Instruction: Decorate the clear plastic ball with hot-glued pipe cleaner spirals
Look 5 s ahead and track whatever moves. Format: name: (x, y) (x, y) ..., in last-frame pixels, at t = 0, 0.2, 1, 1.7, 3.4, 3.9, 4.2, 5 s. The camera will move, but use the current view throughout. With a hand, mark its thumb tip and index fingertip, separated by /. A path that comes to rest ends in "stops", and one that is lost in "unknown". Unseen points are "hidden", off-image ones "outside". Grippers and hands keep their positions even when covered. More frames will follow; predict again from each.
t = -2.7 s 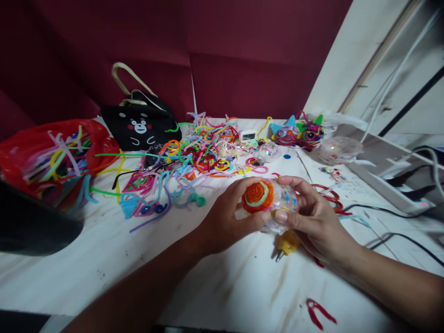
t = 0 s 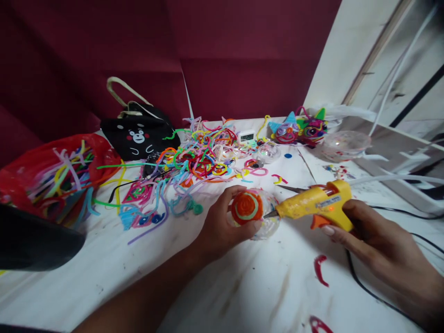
yellow hot glue gun: hidden (321, 205) (328, 207) (332, 210) hidden (354, 242) (354, 242) (356, 237)
left hand: (259, 224)/(247, 193) (261, 225)/(248, 193) (263, 226)/(249, 195) (265, 226)/(249, 196) (266, 229)/(252, 199) (266, 230)/(252, 198) (267, 230)/(253, 199) (262, 229)/(251, 200)

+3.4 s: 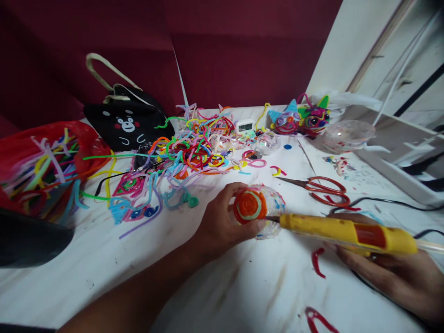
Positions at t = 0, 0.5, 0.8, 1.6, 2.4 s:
yellow hot glue gun: hidden (352, 235) (353, 236) (355, 230) (322, 242)
left hand: (263, 223)/(249, 192) (263, 224)/(249, 191) (264, 224)/(250, 192) (260, 224)/(249, 193) (247, 221)/(248, 196)

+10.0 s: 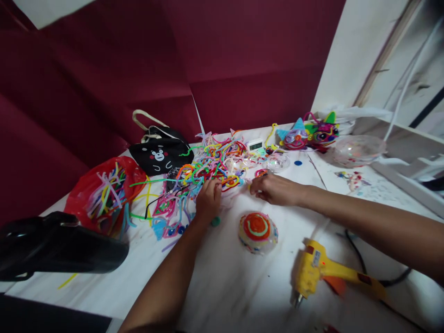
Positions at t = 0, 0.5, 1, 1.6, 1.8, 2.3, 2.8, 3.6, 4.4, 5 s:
pink pipe cleaner: hidden (230, 200) (247, 188) (269, 171) (274, 173) (258, 173) (248, 176) (245, 195) stops
small curled yellow pipe cleaner: hidden hidden hidden hidden hidden (255, 192) (242, 196) (245, 192) (239, 195) (239, 193)
left hand: (218, 186)/(221, 185) (222, 191)/(225, 190) (221, 191)/(223, 193) (222, 191)/(224, 191) (224, 191)/(225, 188) (242, 197)/(243, 186) (241, 196)/(240, 197) (247, 197)/(242, 197) (242, 199)/(243, 203) (238, 196)/(239, 203)

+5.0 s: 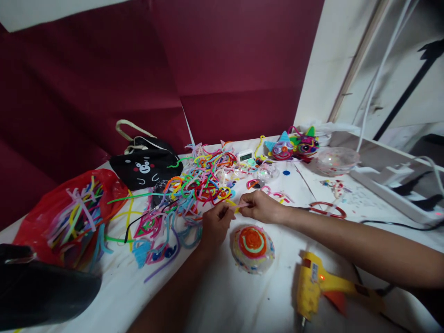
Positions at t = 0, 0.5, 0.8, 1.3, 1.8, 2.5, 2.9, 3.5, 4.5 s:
clear plastic ball with orange spiral: (253, 249) (253, 249) (253, 249) (253, 249) (253, 249) (253, 249) (253, 249) (253, 249) (255, 239)
pink pipe cleaner: (238, 206) (246, 192) (250, 202) (260, 211) (271, 219) (216, 193) (181, 219) hidden hidden
small curled yellow pipe cleaner: (233, 205) (228, 205) (246, 212) stops
pale pink pipe cleaner: hidden hidden hidden hidden hidden (272, 199) (272, 199) (279, 195) (313, 201)
left hand: (232, 209)/(233, 217) (225, 210)/(231, 208) (237, 208)/(239, 202) (239, 209)/(240, 218) (244, 212)/(247, 216) (207, 195)/(208, 200) (166, 234)/(165, 230) (220, 242)/(218, 232) (255, 260)/(246, 218)
right hand: (234, 216)/(232, 208) (251, 201)/(246, 197) (256, 211)/(251, 214) (278, 226)/(268, 220) (300, 237)/(290, 229) (297, 224)/(290, 219) (290, 199)/(288, 197) (276, 201)/(270, 193) (297, 190)/(300, 197)

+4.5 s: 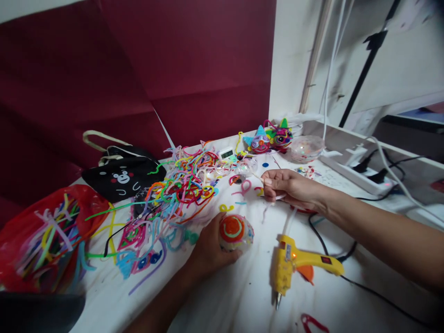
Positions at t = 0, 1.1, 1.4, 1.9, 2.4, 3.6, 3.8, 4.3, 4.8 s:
pale pink pipe cleaner: (266, 191) (270, 186) (256, 203) (260, 213) (260, 214) (255, 201) (252, 200) (245, 197) (285, 204)
left hand: (238, 253)/(227, 215) (219, 200)/(224, 202) (240, 202)/(242, 195) (251, 204)/(250, 216) (246, 204)/(247, 210) (227, 200)/(226, 208) (224, 201)/(223, 208) (216, 198)/(217, 205) (276, 201)/(273, 208)
right hand: (262, 182)/(267, 188) (275, 186)/(275, 188) (267, 205)/(264, 209) (265, 217)/(263, 223) (263, 222)/(268, 229) (279, 200)/(275, 208) (276, 201)/(277, 204) (272, 193)/(275, 199) (286, 200)/(282, 204)

